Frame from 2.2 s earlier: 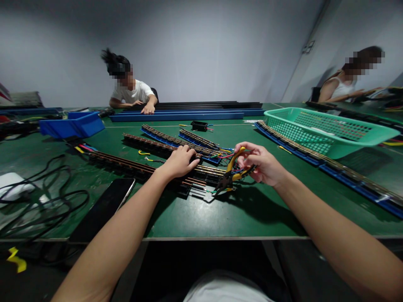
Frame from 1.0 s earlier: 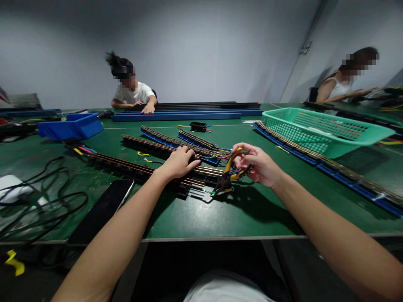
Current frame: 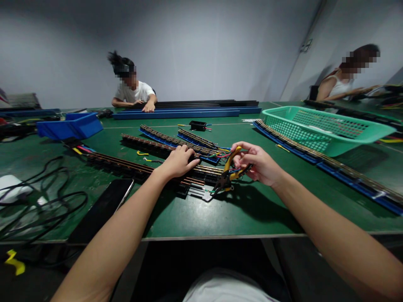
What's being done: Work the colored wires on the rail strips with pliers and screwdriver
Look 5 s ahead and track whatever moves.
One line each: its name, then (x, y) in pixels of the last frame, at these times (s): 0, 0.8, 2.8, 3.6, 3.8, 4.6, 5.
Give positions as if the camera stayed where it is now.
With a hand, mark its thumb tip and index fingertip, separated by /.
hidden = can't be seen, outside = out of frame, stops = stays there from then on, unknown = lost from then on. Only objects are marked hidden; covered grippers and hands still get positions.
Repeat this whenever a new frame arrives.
yellow-handled needle-nose pliers: (227, 174) (228, 174) (263, 153) hidden hidden (255, 160) (256, 161)
right hand: (236, 160)/(231, 151) (237, 163)/(232, 153) (276, 135)/(271, 130) unknown

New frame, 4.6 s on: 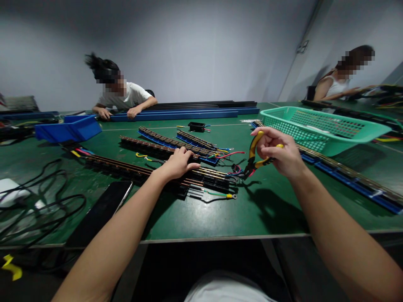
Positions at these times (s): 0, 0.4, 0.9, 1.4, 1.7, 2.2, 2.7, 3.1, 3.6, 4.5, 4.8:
yellow-handled needle-nose pliers: (253, 160) (254, 162) (258, 146) (227, 157) (224, 164) (210, 173) (221, 171) (228, 161) (232, 158) (228, 162) (228, 163)
right hand: (262, 151)/(254, 136) (265, 154)/(253, 135) (279, 144)/(281, 121) (235, 161)/(237, 141) (227, 170)/(219, 161) (217, 188)/(205, 192) (226, 179)/(212, 168) (233, 172)/(226, 155) (239, 169)/(234, 151) (235, 172)/(227, 158) (234, 173)/(226, 160)

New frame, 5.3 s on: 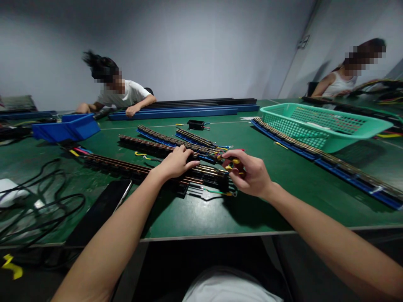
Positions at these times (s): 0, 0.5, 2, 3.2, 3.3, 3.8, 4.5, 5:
yellow-handled needle-nose pliers: (227, 162) (226, 162) (221, 169) (224, 170) (225, 170) (227, 172) (225, 175) (225, 176)
right hand: (233, 172)/(223, 160) (232, 172)/(222, 161) (230, 175)/(217, 176) (235, 158)/(227, 153) (236, 158)/(227, 152) (240, 158)/(229, 153) (236, 164)/(226, 158) (236, 164)/(226, 156)

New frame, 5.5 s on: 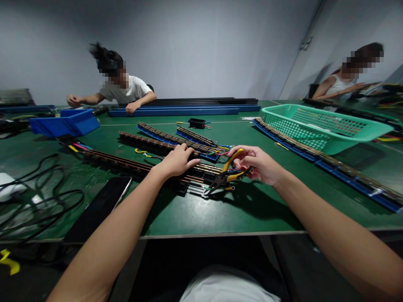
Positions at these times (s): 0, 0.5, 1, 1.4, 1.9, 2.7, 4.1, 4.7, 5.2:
yellow-handled needle-nose pliers: (227, 174) (226, 175) (226, 175) (226, 175) (225, 176) (225, 175) (245, 151) (247, 145) (236, 152)
right hand: (238, 163)/(228, 156) (237, 163)/(228, 156) (236, 162)/(227, 156) (237, 163)/(228, 156) (236, 163)/(227, 156) (234, 161)/(228, 156) (258, 144)/(254, 132) (261, 141)/(260, 127) (244, 158)/(236, 149)

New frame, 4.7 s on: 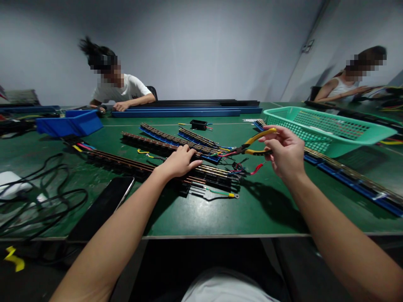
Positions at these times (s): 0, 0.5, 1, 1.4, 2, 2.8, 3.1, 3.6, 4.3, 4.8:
yellow-handled needle-nose pliers: (249, 147) (238, 154) (240, 154) (255, 151) (269, 153) (264, 157) (265, 160) (263, 158) (260, 162) (258, 163)
right hand: (263, 143)/(263, 129) (246, 159)/(238, 150) (248, 157)/(238, 149) (274, 141)/(268, 129) (287, 143)/(276, 132) (279, 134)/(271, 133) (279, 136)/(278, 137) (267, 134)/(269, 140) (257, 150)/(254, 144) (251, 156)/(245, 153)

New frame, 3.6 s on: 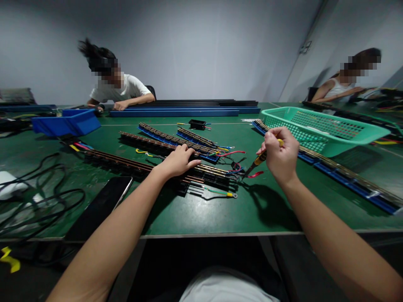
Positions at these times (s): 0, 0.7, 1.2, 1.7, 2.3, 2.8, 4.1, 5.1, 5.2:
yellow-handled needle-nose pliers: (261, 158) (257, 161) (255, 162) (259, 160) (269, 144) (232, 144) (235, 151) (227, 163) (227, 163)
right hand: (264, 134)/(266, 139) (255, 149)/(252, 144) (249, 156)/(243, 152) (259, 152)/(252, 145) (283, 132)/(282, 123) (238, 139)/(239, 127) (233, 155)/(227, 143) (229, 169)/(213, 158) (229, 168)/(215, 157)

